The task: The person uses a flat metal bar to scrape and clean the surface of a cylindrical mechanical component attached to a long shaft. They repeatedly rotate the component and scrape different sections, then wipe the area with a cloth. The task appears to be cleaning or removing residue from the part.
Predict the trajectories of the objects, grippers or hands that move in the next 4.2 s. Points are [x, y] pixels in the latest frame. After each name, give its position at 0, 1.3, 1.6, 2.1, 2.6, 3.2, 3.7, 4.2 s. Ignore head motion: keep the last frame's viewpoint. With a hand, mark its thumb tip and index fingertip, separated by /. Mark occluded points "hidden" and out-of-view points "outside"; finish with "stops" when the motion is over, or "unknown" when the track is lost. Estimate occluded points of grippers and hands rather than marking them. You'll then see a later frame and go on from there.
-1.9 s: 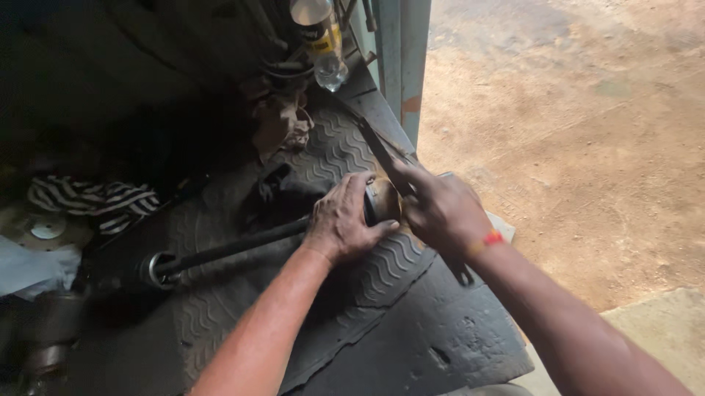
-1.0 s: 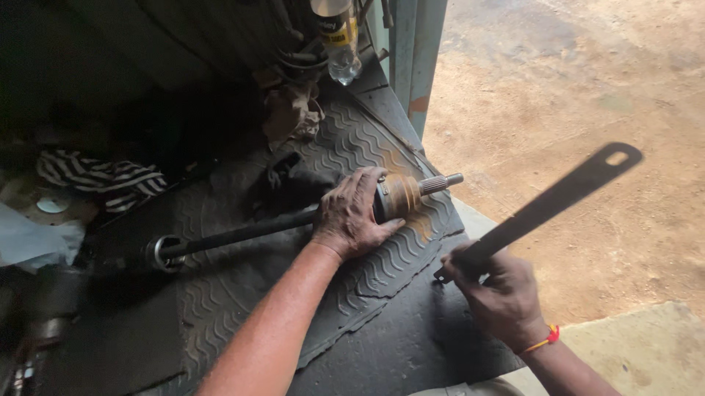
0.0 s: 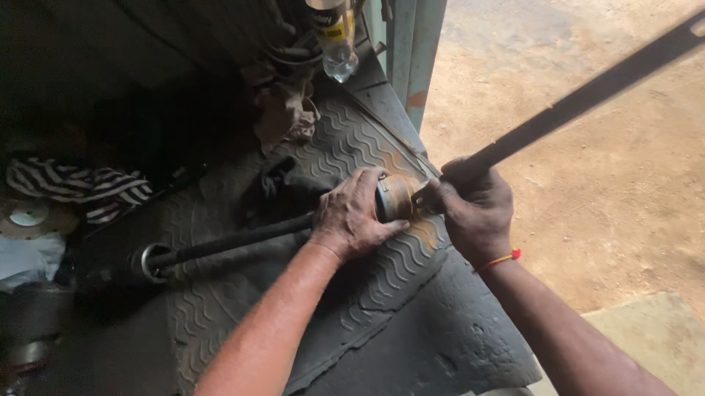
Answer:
flat metal bar: [564, 110] [501, 94] [503, 85] [485, 78] [564, 162] [552, 154] [549, 174] [558, 210]
axle shaft with rusty cylindrical joint: [297, 224] [295, 227] [299, 230] [301, 231] [302, 232] stops
left hand: [405, 222]/[381, 169] [403, 230]/[384, 178] [397, 226]/[393, 181] [406, 230]/[389, 183] [405, 234]/[387, 181] [411, 237]/[384, 182] [410, 231]/[384, 182] [416, 238]/[389, 184]
right hand: [434, 177]/[444, 165] [424, 168]/[433, 162] [422, 153]/[431, 148] [416, 151]/[425, 143] [435, 186]/[437, 187] [425, 175]/[425, 188] [419, 179]/[416, 185] [433, 198]/[428, 186]

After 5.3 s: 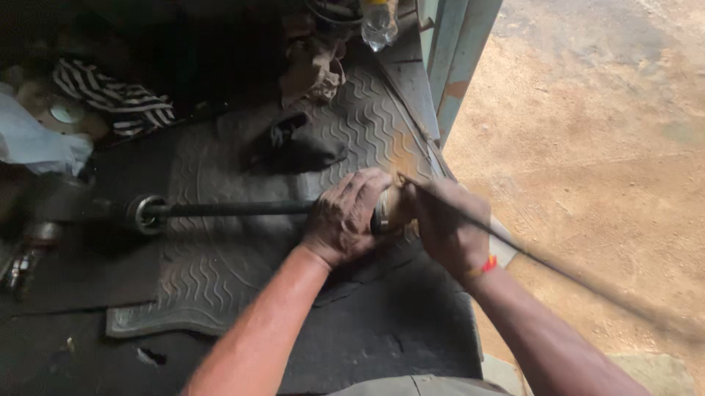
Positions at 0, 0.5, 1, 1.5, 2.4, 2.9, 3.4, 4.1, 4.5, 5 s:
flat metal bar: [540, 260] [503, 272] [492, 269] [500, 312] [517, 272] [542, 246] [543, 239] [550, 245] [563, 149] [424, 197]
axle shaft with rusty cylindrical joint: [300, 207] [296, 206] [285, 209] [288, 210] [288, 214] [287, 210] [290, 209] [292, 209] [291, 209] [286, 203]
left hand: [387, 225]/[391, 181] [397, 223]/[386, 177] [390, 228]/[381, 164] [396, 227]/[380, 166] [395, 228]/[382, 170] [391, 230]/[382, 170] [388, 230]/[382, 171] [390, 225]/[380, 169] [389, 229]/[382, 170] [393, 222]/[380, 164]
right hand: [419, 204]/[420, 206] [405, 189]/[409, 196] [397, 186]/[403, 196] [404, 209]/[405, 204] [404, 186]/[411, 194] [432, 193]/[426, 195] [438, 196]/[427, 208] [437, 201]/[427, 209] [446, 178]/[437, 183] [428, 282]/[448, 219]

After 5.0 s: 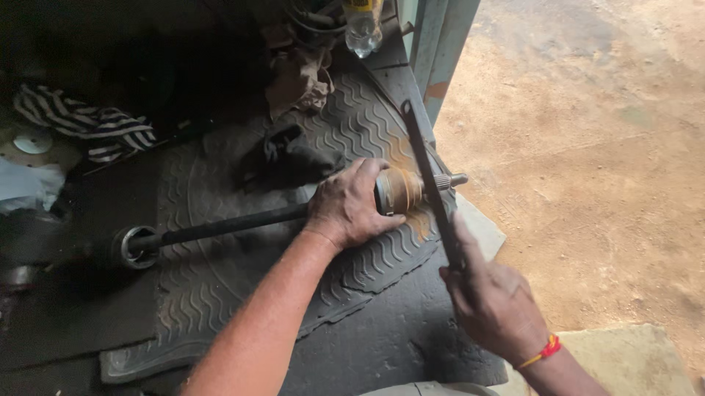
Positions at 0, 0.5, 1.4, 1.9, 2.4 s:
flat metal bar: [433, 192] [430, 217] [450, 172] [598, 242] [496, 261]
right hand: [446, 275]/[460, 211] [441, 288]/[445, 216] [461, 238]/[480, 181] [573, 276]/[595, 205] [482, 214]/[478, 178]

